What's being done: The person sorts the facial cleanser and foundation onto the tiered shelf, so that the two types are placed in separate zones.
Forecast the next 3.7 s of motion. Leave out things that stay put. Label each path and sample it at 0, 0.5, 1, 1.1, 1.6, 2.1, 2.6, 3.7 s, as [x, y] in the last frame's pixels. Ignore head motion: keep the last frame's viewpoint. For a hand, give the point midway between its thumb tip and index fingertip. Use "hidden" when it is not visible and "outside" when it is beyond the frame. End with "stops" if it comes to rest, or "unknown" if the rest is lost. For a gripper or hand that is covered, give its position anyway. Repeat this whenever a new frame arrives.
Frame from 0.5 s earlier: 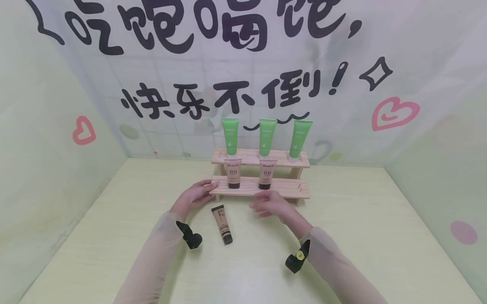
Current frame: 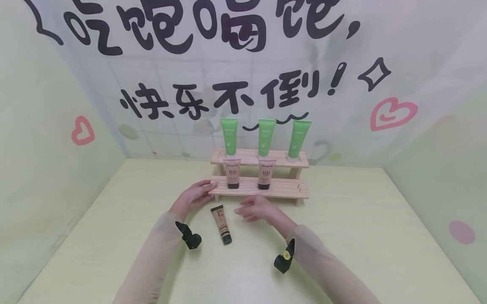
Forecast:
tan foundation tube with black cap: [221, 224] [221, 224] [221, 226] [222, 227] [236, 228] [246, 227] [265, 222] [292, 187]
right hand: [238, 209] [224, 218] [219, 229] [221, 229] [235, 227] [246, 226] [264, 221] [295, 184]

